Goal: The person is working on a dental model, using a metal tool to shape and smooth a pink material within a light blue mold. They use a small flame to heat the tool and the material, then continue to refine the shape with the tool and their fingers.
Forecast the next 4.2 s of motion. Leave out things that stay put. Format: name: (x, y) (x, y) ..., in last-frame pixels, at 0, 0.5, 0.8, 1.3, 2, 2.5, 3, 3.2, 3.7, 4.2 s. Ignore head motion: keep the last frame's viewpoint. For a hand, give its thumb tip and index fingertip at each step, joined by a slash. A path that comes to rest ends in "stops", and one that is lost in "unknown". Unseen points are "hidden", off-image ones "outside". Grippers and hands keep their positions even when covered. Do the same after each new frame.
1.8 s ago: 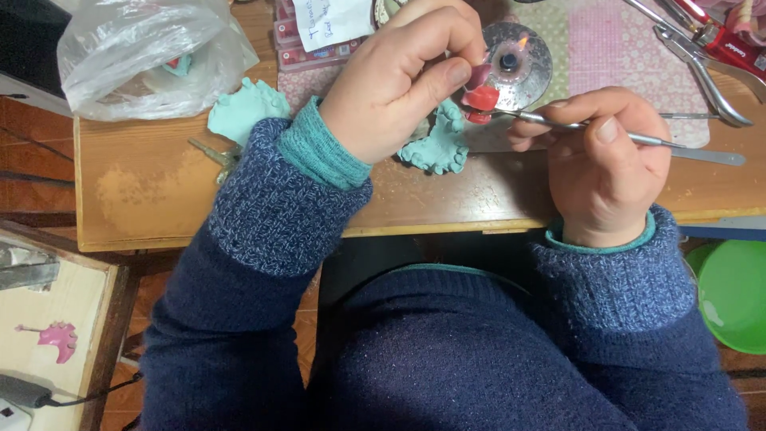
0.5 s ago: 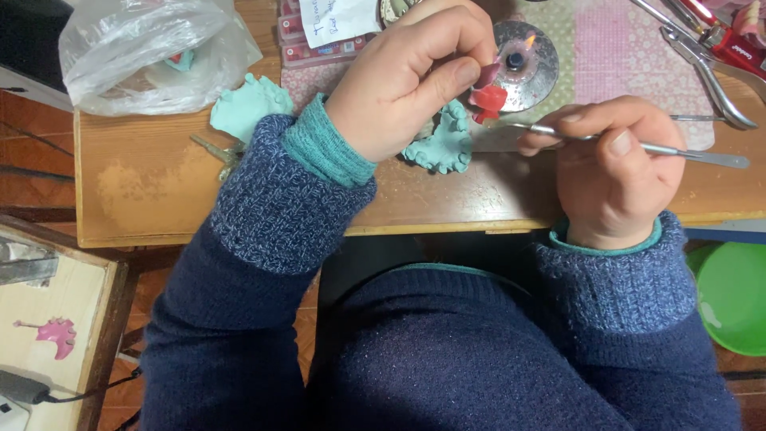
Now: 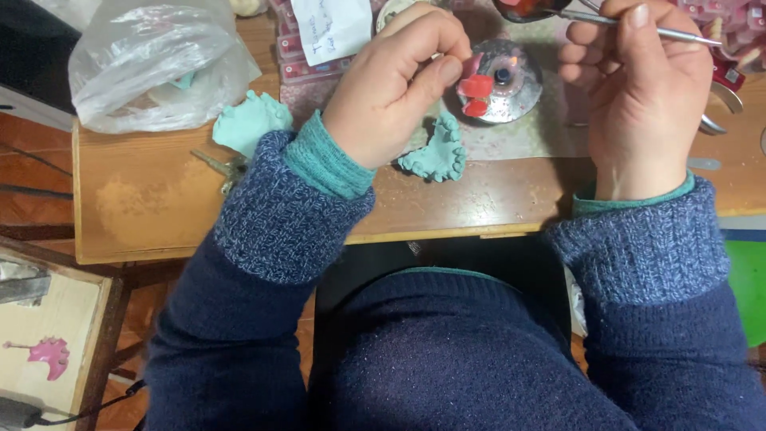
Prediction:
metal wax spatula: (628, 25) (592, 92) (580, 100) (578, 104) (578, 107) (574, 102) (573, 104) (611, 67) (659, 23) (693, 36)
pink denture base with red wax blocks: (475, 86) (470, 86) (474, 87) (473, 85) (467, 82) (470, 82) (470, 83) (468, 77) (464, 58) (454, 51)
left hand: (456, 66)/(452, 67) (452, 66)/(449, 63) (453, 67)/(447, 66) (450, 66)/(448, 65) (448, 62)/(450, 57) (445, 64)/(447, 64) (448, 64)/(446, 64) (445, 58)/(443, 56) (444, 45)/(439, 47) (436, 40)/(438, 43)
right hand: (643, 18)/(614, 39) (637, 79)/(596, 102) (606, 93)/(580, 112) (605, 97)/(577, 112) (610, 102)/(576, 114) (605, 101)/(573, 113) (600, 103)/(569, 112) (644, 69)/(606, 78) (659, 22)/(636, 21) (702, 34)/(681, 35)

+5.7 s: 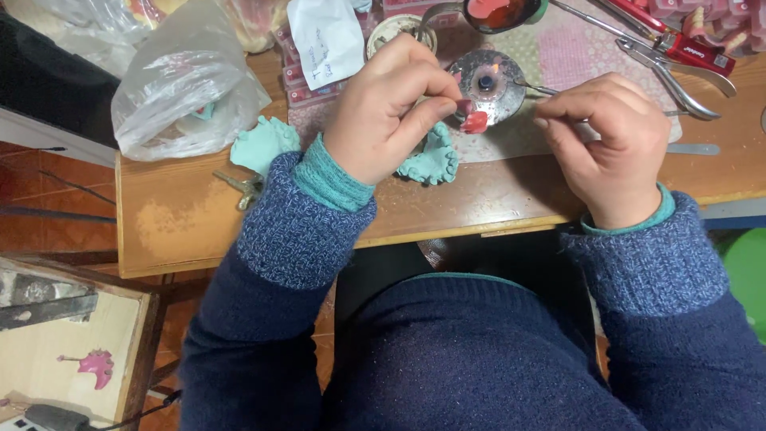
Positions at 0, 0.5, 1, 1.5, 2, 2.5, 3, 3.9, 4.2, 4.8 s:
pink denture base with red wax blocks: (470, 116) (460, 155) (504, 118) (524, 119) (448, 144) (429, 161) (429, 160) (431, 161) (440, 164) (438, 163)
light blue dental cast with teeth: (431, 160) (431, 160) (431, 160) (434, 159) (412, 173) (413, 174) (420, 181) (428, 176) (435, 167) (430, 173)
left hand: (448, 104)/(449, 95) (449, 146)/(467, 151) (381, 142)/(392, 128) (418, 155)/(435, 121) (419, 211)/(387, 185) (424, 199)/(384, 144) (420, 170)/(409, 150) (417, 178)/(411, 131) (409, 181)/(409, 141) (397, 185)/(389, 171)
right hand: (548, 115)/(551, 117) (462, 156)/(457, 138) (514, 126)/(522, 123) (529, 129)/(535, 131) (463, 154)/(472, 156) (436, 174)/(452, 159) (435, 173)/(448, 162) (431, 185)/(432, 158) (435, 177)/(438, 154) (422, 186)/(426, 161)

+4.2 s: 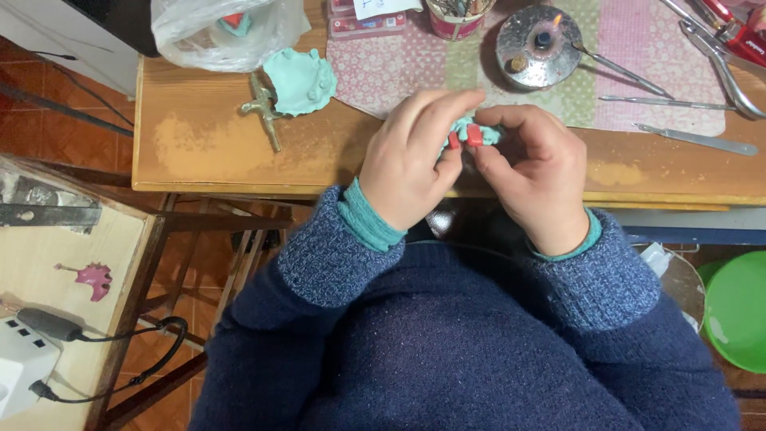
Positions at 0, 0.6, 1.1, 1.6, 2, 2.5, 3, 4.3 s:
pink denture base with red wax blocks: (464, 138) (463, 136) (482, 132) (334, 12) outside outside outside outside
light blue dental cast with teeth: (468, 136) (460, 143) (474, 141) (315, 24) outside outside outside outside
clear plastic bag: (227, 32) (227, 32) (227, 32) outside (251, 7) outside outside outside
left hand: (452, 143)/(468, 95) (443, 144)/(439, 126) (383, 156)/(347, 105) (184, 14)/outside (169, 15)/outside (166, 31)/outside (350, 21)/outside (354, 97)/(381, 67)
right hand: (475, 144)/(484, 119) (464, 151)/(473, 124) (463, 149)/(473, 119) (274, 34)/(258, 1) outside (257, 26)/outside (555, 157)/(550, 139) outside

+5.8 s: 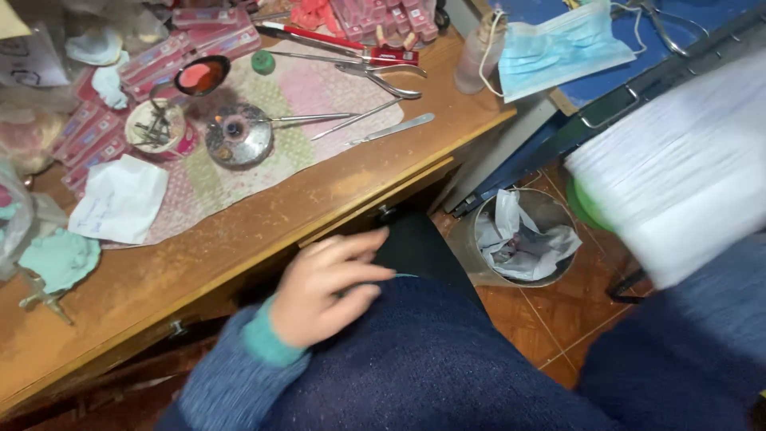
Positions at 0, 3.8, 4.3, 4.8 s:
white sheet with handwritten table: (680, 168) (564, 257) (561, 285) (646, 287)
small translucent bottle with nozzle: (480, 54) (558, 168) (576, 197) (594, 211)
light blue face mask: (563, 50) hidden hidden outside
left hand: (371, 295)/(386, 272) (568, 196)/(554, 163) (576, 225)/(576, 185) (608, 241)/(629, 188)

